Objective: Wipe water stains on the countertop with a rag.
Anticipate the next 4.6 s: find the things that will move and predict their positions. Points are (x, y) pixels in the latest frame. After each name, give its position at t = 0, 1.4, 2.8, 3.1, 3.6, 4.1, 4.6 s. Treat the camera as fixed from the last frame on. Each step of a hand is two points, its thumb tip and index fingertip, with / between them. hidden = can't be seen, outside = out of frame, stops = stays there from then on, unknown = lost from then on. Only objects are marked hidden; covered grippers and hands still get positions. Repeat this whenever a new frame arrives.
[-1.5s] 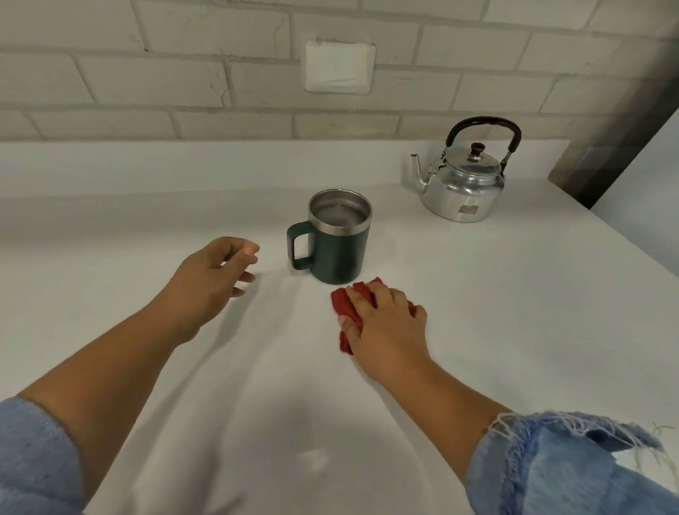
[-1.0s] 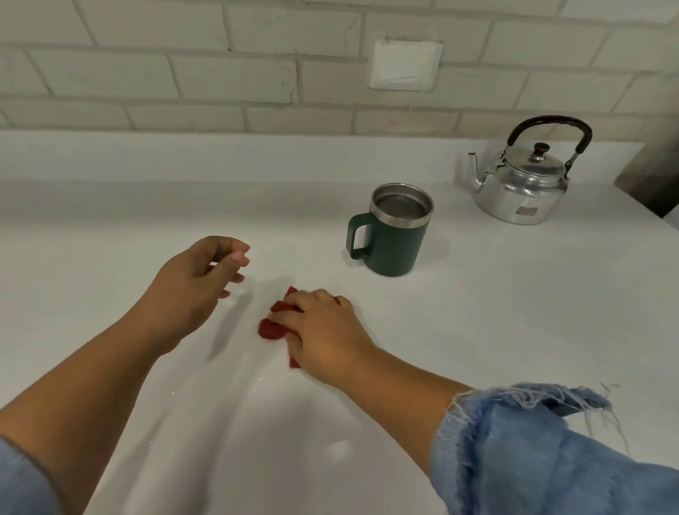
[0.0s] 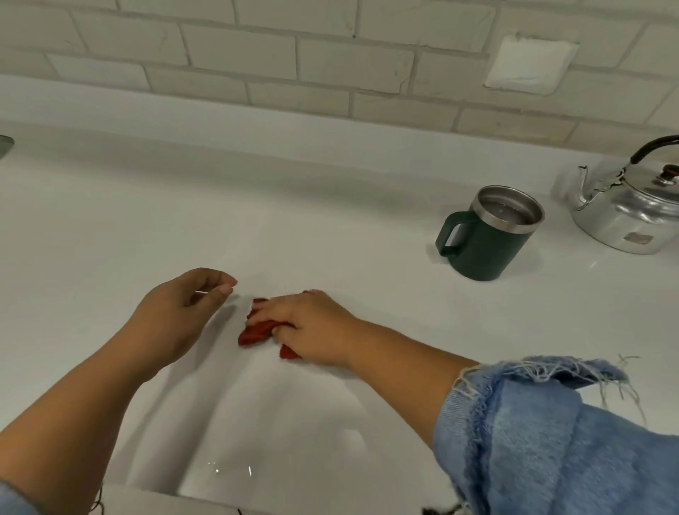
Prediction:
red rag: (269, 329) (446, 464) (201, 423) (204, 375) (303, 364) (180, 307) (218, 324)
left hand: (228, 283)/(237, 282) (184, 421)/(176, 376) (139, 396)/(165, 363) (259, 416)/(285, 369) (321, 386)/(341, 355) (195, 320)/(206, 292) (240, 345)/(253, 310)
right hand: (280, 325)/(247, 321) (433, 430)/(413, 401) (224, 386)/(213, 341) (332, 370)/(318, 347) (434, 403)/(419, 389) (449, 442)/(438, 413) (402, 409)/(405, 371)

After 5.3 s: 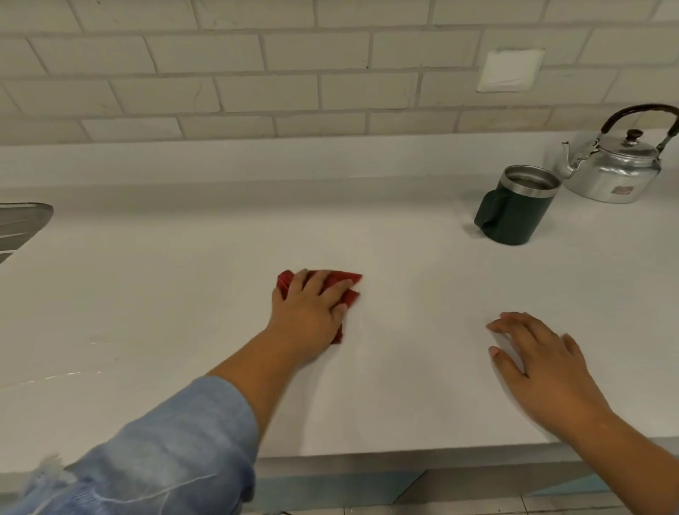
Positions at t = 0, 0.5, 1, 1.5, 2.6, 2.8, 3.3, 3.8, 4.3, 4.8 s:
red rag: (325, 291) (144, 325) (58, 339) (281, 362) outside outside (675, 264) outside (546, 277) (559, 311)
left hand: (341, 300)/(347, 278) (139, 322)/(151, 300) (67, 341)/(65, 318) (289, 370)/(294, 337) (479, 323)/(500, 325) (474, 328)/(494, 330) (495, 320)/(517, 316) (476, 324)/(496, 315) (499, 335)/(489, 321) (502, 340)/(496, 324)
right hand: (499, 350)/(489, 326) (504, 353)/(494, 330) (500, 353)/(487, 328) (495, 349)/(486, 328) outside outside (664, 279)/(663, 249) outside (547, 291)/(527, 267) (563, 322)/(545, 292)

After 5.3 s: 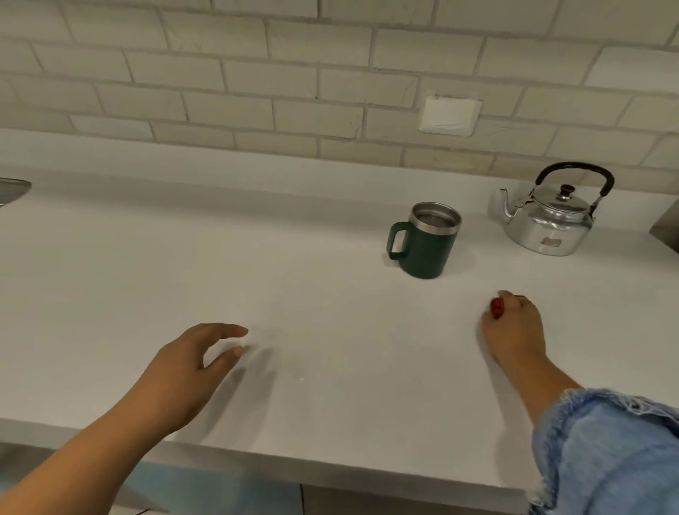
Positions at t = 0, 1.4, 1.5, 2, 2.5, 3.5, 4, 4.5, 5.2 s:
red rag: (498, 309) (341, 301) (287, 299) (213, 293) (217, 274) (63, 266) (51, 238) outside outside
left hand: (240, 347)/(250, 333) (150, 327)/(165, 294) (137, 312)/(151, 283) (215, 319)/(236, 299) (209, 290)/(229, 277) (55, 282)/(79, 268) (38, 249)/(57, 237) outside outside
right hand: (492, 312)/(497, 298) (331, 309)/(342, 297) (280, 308)/(291, 293) (275, 305)/(296, 289) (277, 316)/(294, 300) (248, 296)/(266, 286) (225, 291)/(243, 275) (230, 294)/(247, 280) (229, 290)/(249, 280)

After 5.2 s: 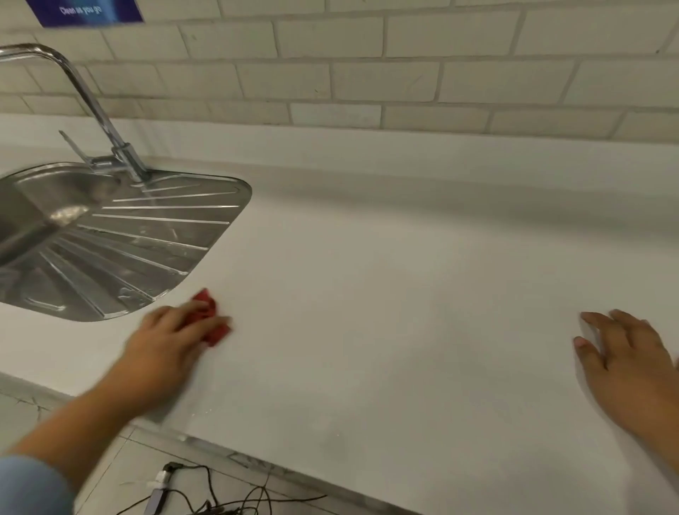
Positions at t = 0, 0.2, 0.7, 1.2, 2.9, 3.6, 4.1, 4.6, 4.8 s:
red rag: (207, 317) (147, 303) (181, 355) (384, 318) (303, 212) (542, 381) (639, 473) (335, 304) (267, 279)
left hand: (207, 341)/(216, 326) (132, 308)/(147, 292) (184, 380)/(194, 365) (371, 329)/(393, 303) (299, 212)/(298, 206) (528, 387)/(549, 371) (619, 509)/(647, 487) (331, 313)/(329, 296) (264, 285)/(261, 271)
right hand: (583, 339)/(584, 319) (585, 337)/(590, 318) (582, 339)/(587, 319) (585, 341)/(585, 317) (601, 326)/(583, 309) outside outside outside outside

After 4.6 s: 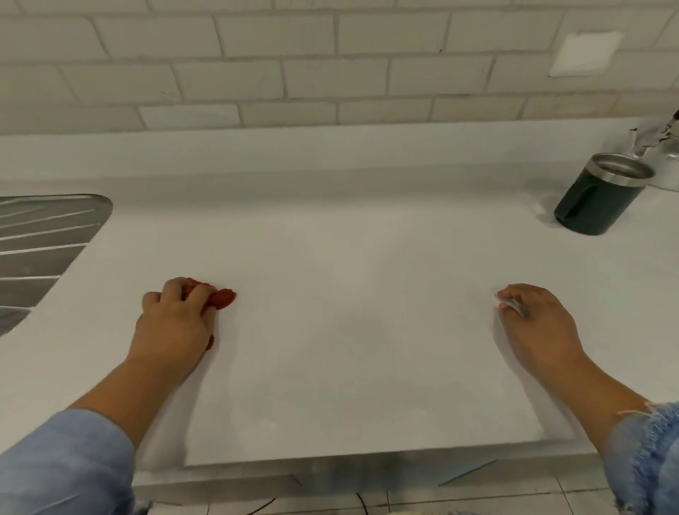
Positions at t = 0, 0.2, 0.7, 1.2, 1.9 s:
red rag: (210, 301) (134, 293) (85, 282) (65, 235) (408, 232)
left hand: (206, 309)/(203, 294) (130, 298)/(126, 286) (80, 286)/(80, 276) (60, 233)/(72, 231) (379, 218)/(390, 196)
right hand: (508, 307)/(498, 297) (507, 306)/(499, 297) (351, 293)/(345, 272) (332, 296)/(328, 274) (410, 219)/(409, 212)

